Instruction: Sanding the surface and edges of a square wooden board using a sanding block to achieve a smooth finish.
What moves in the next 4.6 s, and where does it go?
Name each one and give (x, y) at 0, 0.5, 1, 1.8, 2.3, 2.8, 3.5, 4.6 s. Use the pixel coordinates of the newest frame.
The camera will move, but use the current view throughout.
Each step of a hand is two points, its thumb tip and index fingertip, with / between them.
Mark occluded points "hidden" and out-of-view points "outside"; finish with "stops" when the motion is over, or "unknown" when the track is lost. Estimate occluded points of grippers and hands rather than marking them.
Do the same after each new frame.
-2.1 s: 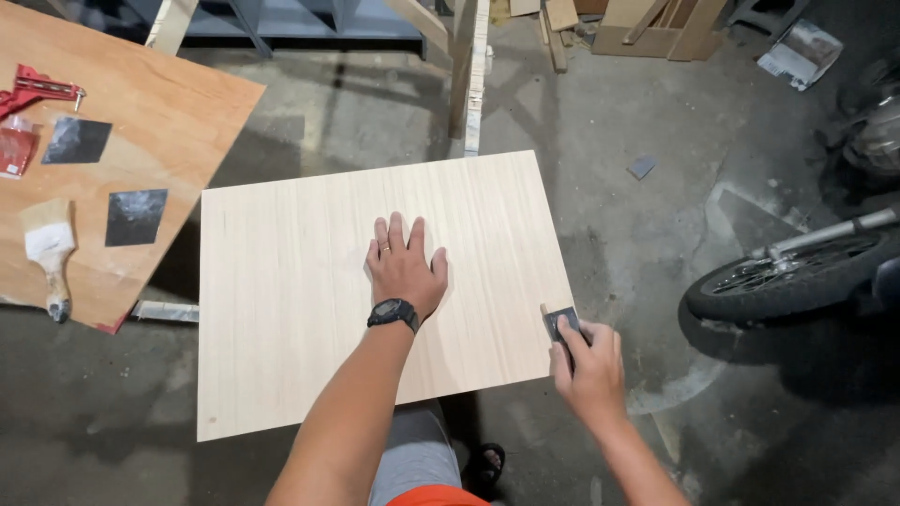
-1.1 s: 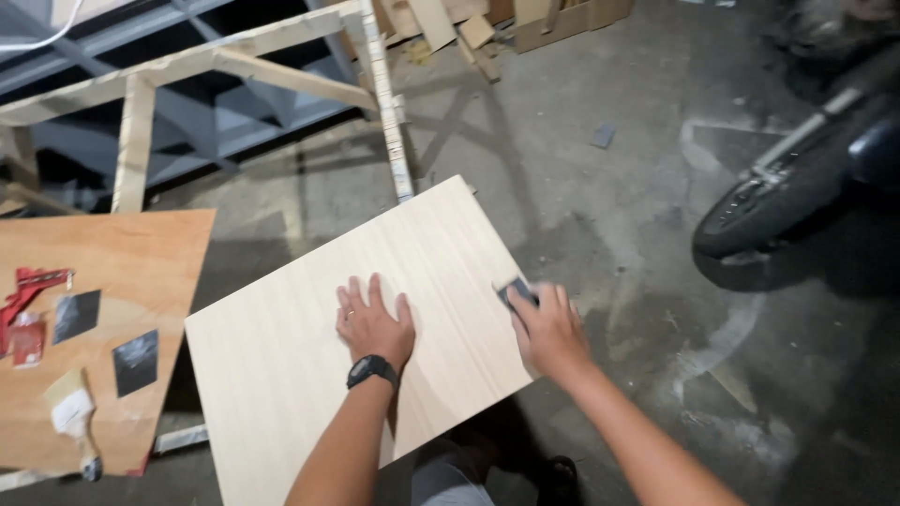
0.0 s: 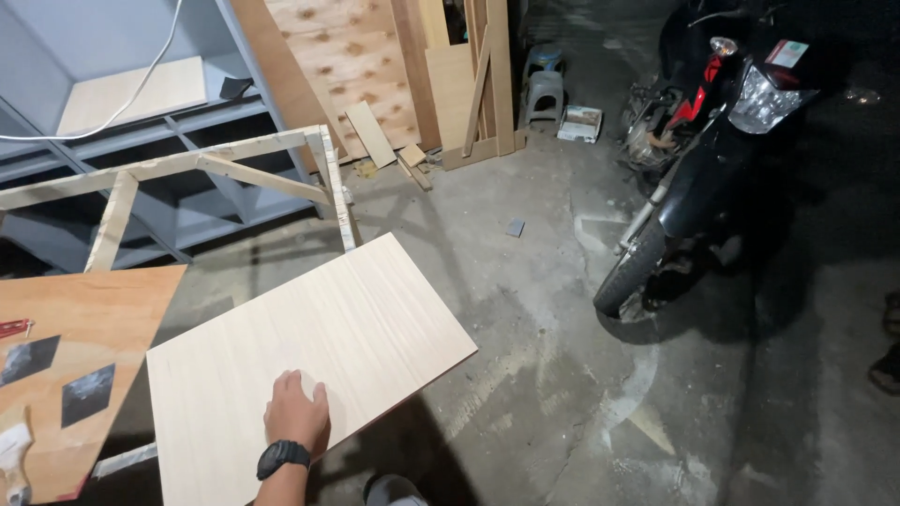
wooden sanding block wrapped in dark sandpaper: hidden hidden outside outside outside (456, 357) (423, 293) (414, 270)
left hand: (318, 383)/(297, 374) (343, 386)/(301, 380) (336, 385)/(298, 385) (342, 391)/(308, 378) (361, 378)/(338, 361) (346, 345)/(326, 331) (345, 332)/(327, 320) (342, 334)/(326, 319)

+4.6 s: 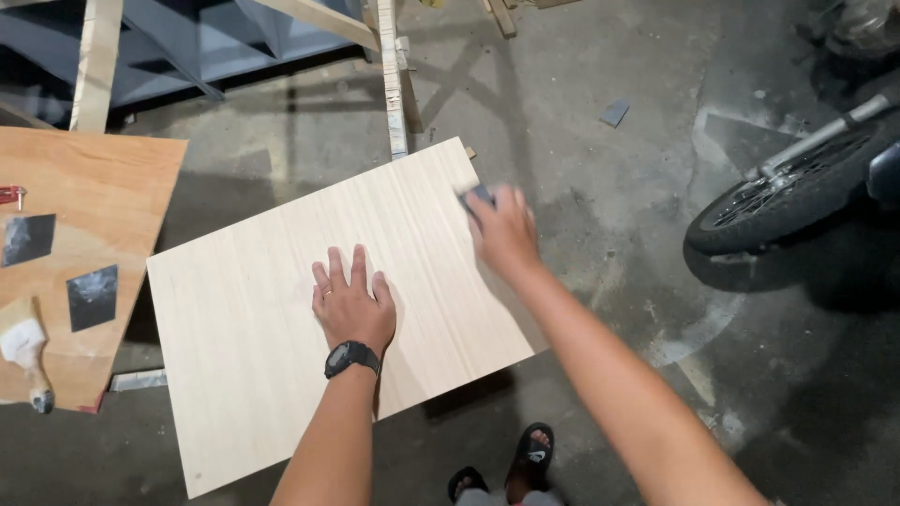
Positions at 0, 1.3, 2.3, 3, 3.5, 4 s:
wooden sanding block wrapped in dark sandpaper: (481, 205) (515, 304) (531, 325) (477, 198) (516, 306) (446, 148)
right hand: (471, 219)/(468, 203) (514, 318)/(504, 300) (520, 340)/(518, 323) (473, 212)/(470, 193) (511, 321)/(503, 301) (444, 161)/(441, 143)

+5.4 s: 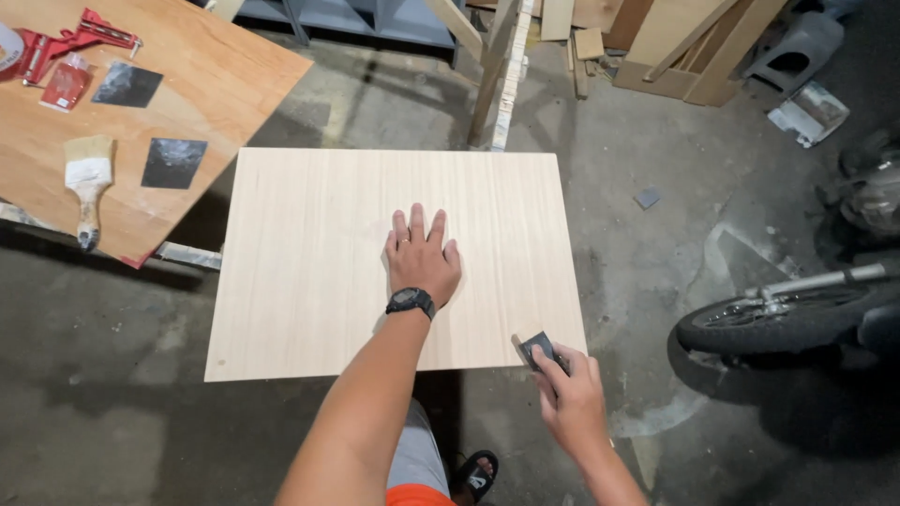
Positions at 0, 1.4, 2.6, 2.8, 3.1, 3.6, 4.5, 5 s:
wooden sanding block wrapped in dark sandpaper: (543, 357) (526, 346) (517, 257) (513, 159) (514, 214) (518, 245) (532, 272) (535, 220)
right hand: (540, 376)/(534, 351) (519, 365)/(516, 345) (517, 276)/(511, 257) (511, 173)/(509, 160) (513, 230)/(511, 212) (517, 260)/(514, 244) (522, 286)/(522, 266) (529, 231)/(525, 215)

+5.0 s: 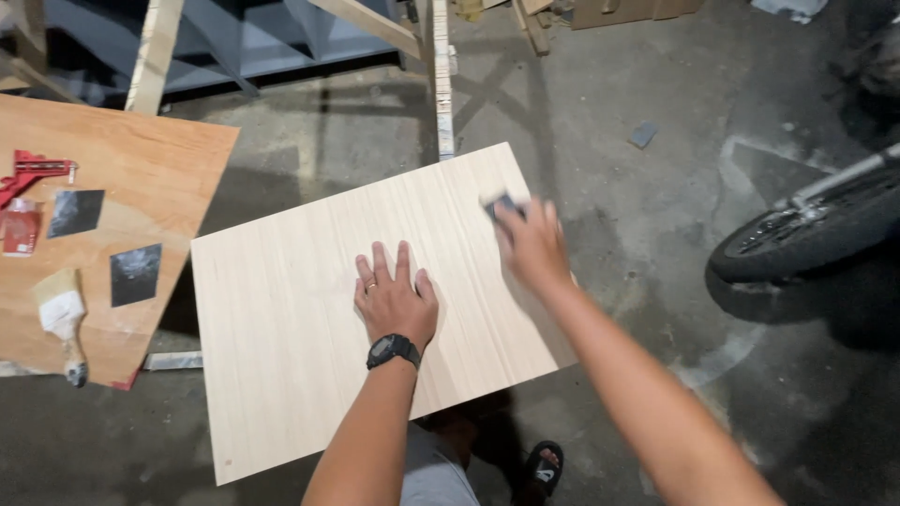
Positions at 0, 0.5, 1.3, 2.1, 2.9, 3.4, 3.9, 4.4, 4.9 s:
wooden sanding block wrapped in dark sandpaper: (506, 215) (530, 246) (564, 322) (552, 286) (689, 451) (703, 482) (679, 478) (642, 474) (550, 408)
left hand: (422, 275)/(403, 247) (423, 277)/(402, 247) (421, 273)/(402, 243) (421, 275)/(401, 245) (423, 279)/(385, 243) (377, 383)/(364, 362) (383, 456)/(376, 430) outside/(345, 485) (338, 503)/(333, 479)
right hand: (502, 228)/(495, 212) (522, 259)/(518, 244) (553, 340)/(552, 313) (544, 306)/(539, 279) (714, 416)/(684, 388) (722, 445)/(696, 418) (691, 448)/(672, 427) (642, 444)/(631, 421) (543, 420)/(544, 393)

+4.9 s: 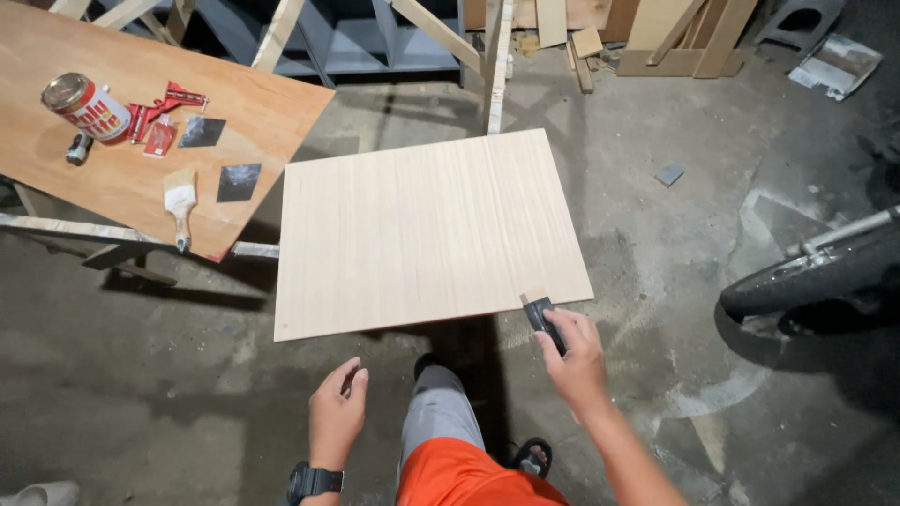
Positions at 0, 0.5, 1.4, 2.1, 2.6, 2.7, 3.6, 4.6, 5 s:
wooden sanding block wrapped in dark sandpaper: (548, 326) (511, 260) (517, 293) (477, 141) (494, 282) (490, 251) (485, 296) (500, 298) (594, 415)
left hand: (362, 374)/(360, 362) (338, 247)/(338, 237) (380, 205)/(364, 190) (378, 205)/(364, 188) (378, 201)/(367, 186) (382, 202)/(368, 185) (381, 201)/(368, 186) (378, 203)/(367, 186) (388, 207)/(375, 201)
right hand: (541, 334)/(545, 313) (502, 272)/(506, 257) (507, 305)/(512, 290) (470, 156)/(474, 145) (488, 297)/(489, 282) (488, 262)/(486, 250) (479, 310)/(480, 296) (493, 311)/(495, 294) (583, 425)/(591, 408)

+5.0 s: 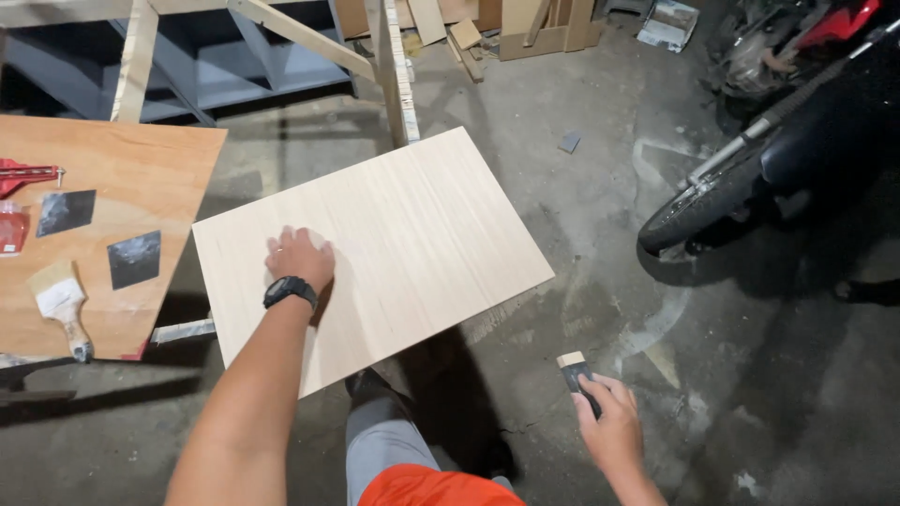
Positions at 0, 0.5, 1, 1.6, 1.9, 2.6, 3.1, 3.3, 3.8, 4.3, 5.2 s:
wooden sanding block wrapped in dark sandpaper: (584, 387) (592, 411) (588, 418) (550, 401) (552, 399) (571, 403) (560, 399) (562, 397) (573, 395) (556, 378) (544, 379)
left hand: (325, 243)/(307, 239) (490, 333)/(475, 297) (441, 361)/(427, 319) (338, 405)/(300, 383) (362, 405)/(313, 386) (412, 390)/(378, 358) (418, 366)/(414, 349) (437, 348)/(435, 315) (473, 343)/(473, 301) (425, 349)/(418, 311) (444, 344)/(446, 342)
right hand: (578, 400)/(579, 381) (586, 420)/(589, 400) (583, 423)/(584, 405) (546, 407)/(543, 389) (550, 404)/(546, 386) (567, 407)/(567, 391) (556, 402)/(555, 386) (559, 402)/(557, 385) (569, 396)/(569, 380) (554, 383)/(552, 367) (541, 384)/(540, 368)

